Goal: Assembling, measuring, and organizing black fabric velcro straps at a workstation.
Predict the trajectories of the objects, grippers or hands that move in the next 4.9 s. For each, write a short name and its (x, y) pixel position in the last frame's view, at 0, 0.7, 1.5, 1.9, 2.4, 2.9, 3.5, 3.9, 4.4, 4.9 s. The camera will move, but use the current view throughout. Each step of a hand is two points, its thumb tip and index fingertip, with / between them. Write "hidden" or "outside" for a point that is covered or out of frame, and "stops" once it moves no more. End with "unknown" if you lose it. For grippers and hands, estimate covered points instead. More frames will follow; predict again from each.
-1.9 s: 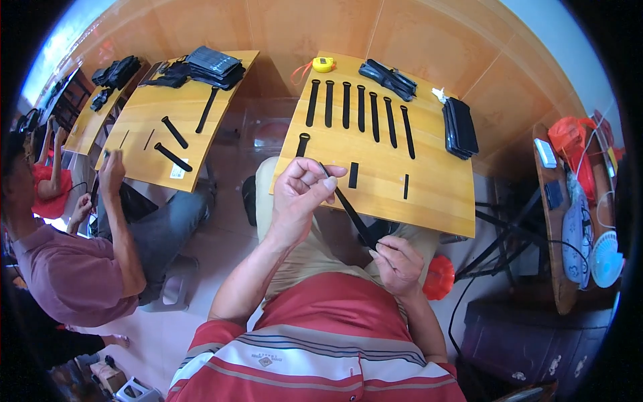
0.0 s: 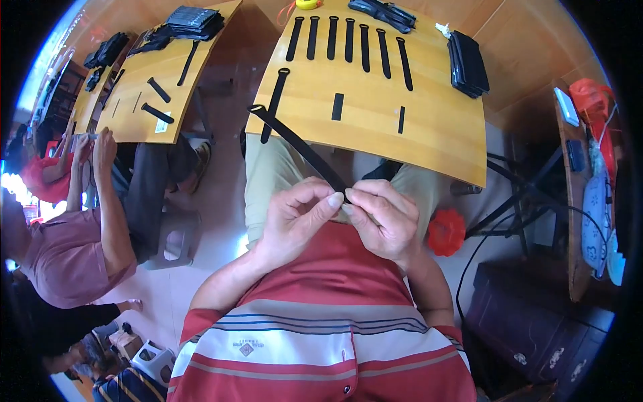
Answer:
black velcro strap: (299, 148) (319, 164) (337, 178) (450, 102) (437, 99) (431, 82) stops
left hand: (335, 200)/(340, 204) (345, 209)/(350, 208) (353, 212)/(359, 202) (335, 208)/(341, 199) (334, 201)/(339, 192) (333, 199)/(338, 191) (325, 199)/(329, 191) (320, 196)/(324, 190) stops
right hand: (348, 204)/(353, 193) (360, 207)/(360, 196) (381, 191)/(381, 185) (474, 139)/(475, 134) (438, 129)/(440, 126) (438, 117)/(438, 112) (340, 66)/(339, 59) (294, 59)/(296, 53) (299, 58)/(301, 55) (302, 56)/(300, 57)

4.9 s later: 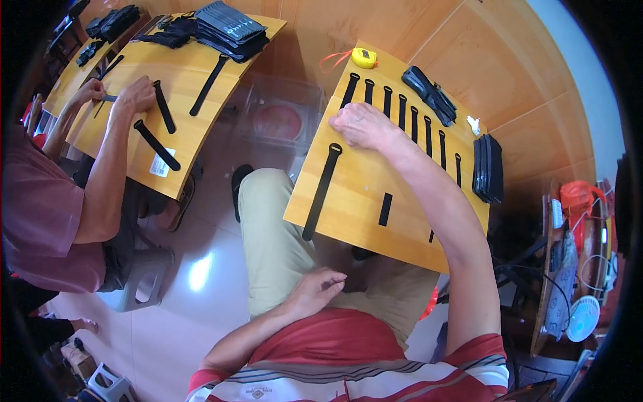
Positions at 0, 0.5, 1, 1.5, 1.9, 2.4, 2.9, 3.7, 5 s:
black velcro strap: (349, 94) (356, 68) (294, 224) (282, 259) (255, 249) (257, 230) (294, 209) (303, 200) (294, 191)
black velcro strap: (368, 92) (368, 92) (368, 92) (368, 92) (367, 107) (360, 103) (315, 183) (353, 228) (336, 207)
left hand: (342, 285)/(344, 277) (341, 286)/(343, 278) (329, 272)/(327, 240) (287, 243)/(302, 256) (279, 256)/(290, 262) (291, 243)/(299, 250) (350, 234)/(336, 227) (343, 209)/(326, 215) (325, 197)/(310, 200)
right hand: (349, 127)/(347, 126) (361, 118)/(360, 114) (363, 252)/(355, 238) (361, 226)/(364, 215) (364, 139)/(370, 135) (384, 138)/(386, 137) (363, 258)/(369, 256) (386, 259)/(392, 254) (375, 233)/(383, 228)

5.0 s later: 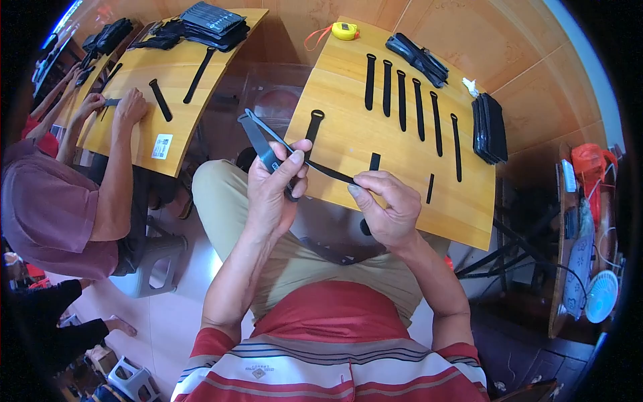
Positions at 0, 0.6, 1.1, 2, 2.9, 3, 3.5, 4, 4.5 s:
black velcro strap: (262, 149) (274, 108) (326, 52) (328, 60) (333, 63) (333, 64) (337, 76) stops
black velcro strap: (306, 162) (366, 144) (442, 186) (476, 200) (474, 210) (475, 212) (482, 209) (407, 257) (440, 288)
left hand: (296, 153)/(282, 159) (288, 116)/(305, 125) (325, 66)/(325, 78) (328, 74)/(319, 73) (333, 77)/(323, 74) (333, 78)/(323, 74) (412, 165)/(407, 159) (417, 279)/(419, 268) (409, 281)/(419, 276)
right hand: (353, 188)/(359, 181) (420, 198)/(428, 194) (469, 249)/(479, 247) (489, 266)/(494, 258) (485, 271)/(492, 264) (484, 272)/(492, 265) (480, 268)/(487, 263) (430, 272)/(440, 268) (426, 281)/(431, 273)

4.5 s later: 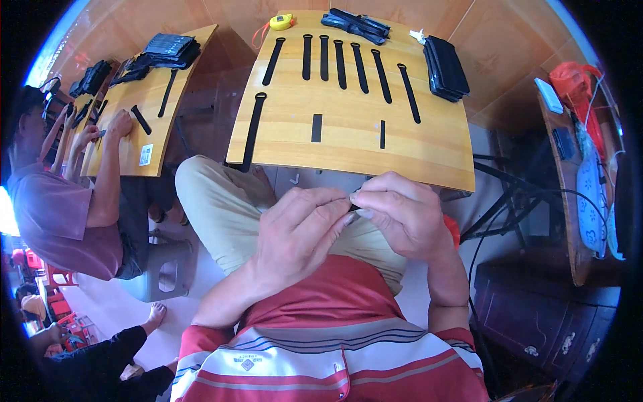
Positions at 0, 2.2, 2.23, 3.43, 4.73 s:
right hand: (361, 211)/(360, 199) (353, 200)/(347, 197) (353, 200)/(347, 197) (354, 199)/(349, 197) (351, 202)/(351, 202)

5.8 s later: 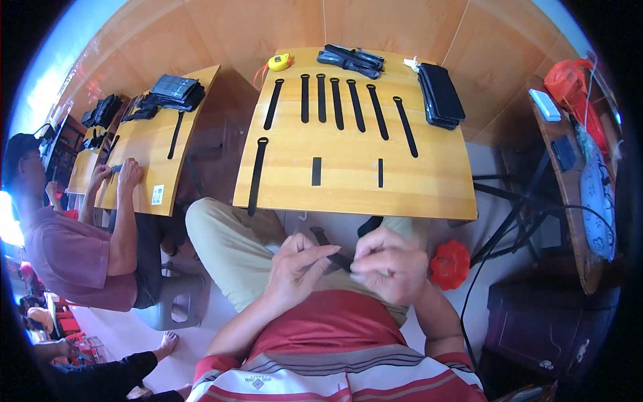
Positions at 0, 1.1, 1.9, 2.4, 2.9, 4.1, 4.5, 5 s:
black velcro strap: (335, 255) (315, 239) (303, 238) (297, 247) (300, 247) (300, 200) (293, 188) (297, 180)
black velcro strap: (256, 176) (256, 176) (256, 176) (256, 176) (256, 176) (248, 185) (251, 192) (250, 192)
left hand: (326, 260)/(334, 247) (292, 211)/(293, 195) (268, 202)/(282, 195) (267, 214)/(274, 211) (250, 229)/(245, 224) (247, 224)/(252, 221) stops
right hand: (355, 269)/(359, 262) (339, 268)/(339, 254) (334, 268)/(334, 261) (332, 270)/(331, 262) (343, 261)/(341, 258) (330, 231)/(327, 226) (311, 222)/(311, 209) (298, 222)/(302, 203)

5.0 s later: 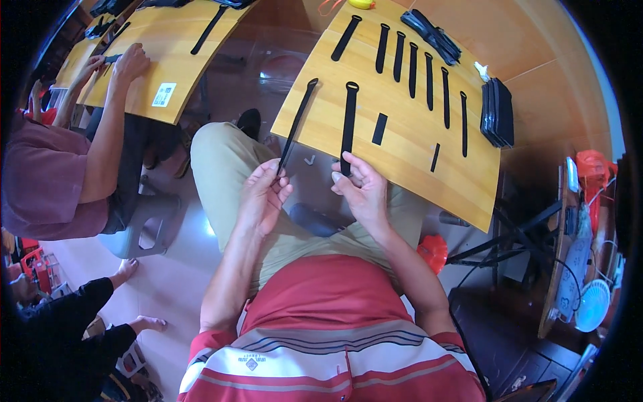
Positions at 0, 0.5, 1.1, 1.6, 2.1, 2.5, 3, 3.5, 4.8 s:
black velcro strap: (295, 124) (306, 117) stops
black velcro strap: (382, 48) (382, 48) (382, 48) (385, 43) (375, 35) (374, 31) stops
left hand: (272, 164)/(279, 161) (282, 149)/(288, 150) (267, 141)/(279, 145) stops
right hand: (336, 174)/(343, 154) (337, 176)/(345, 152) (384, 81)/(389, 76) (383, 69)/(387, 71) (377, 61)/(385, 65) (376, 54)/(379, 57) (337, 57)/(345, 53) (352, 47)/(356, 46) (397, 67)/(397, 67)

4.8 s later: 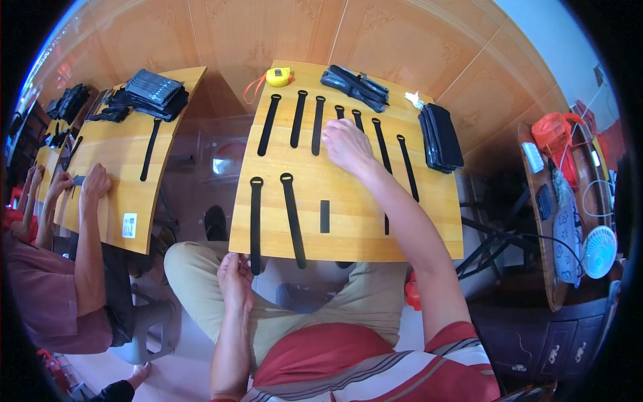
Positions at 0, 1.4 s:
right hand: (327, 139)/(328, 137) (382, 155)/(380, 151)

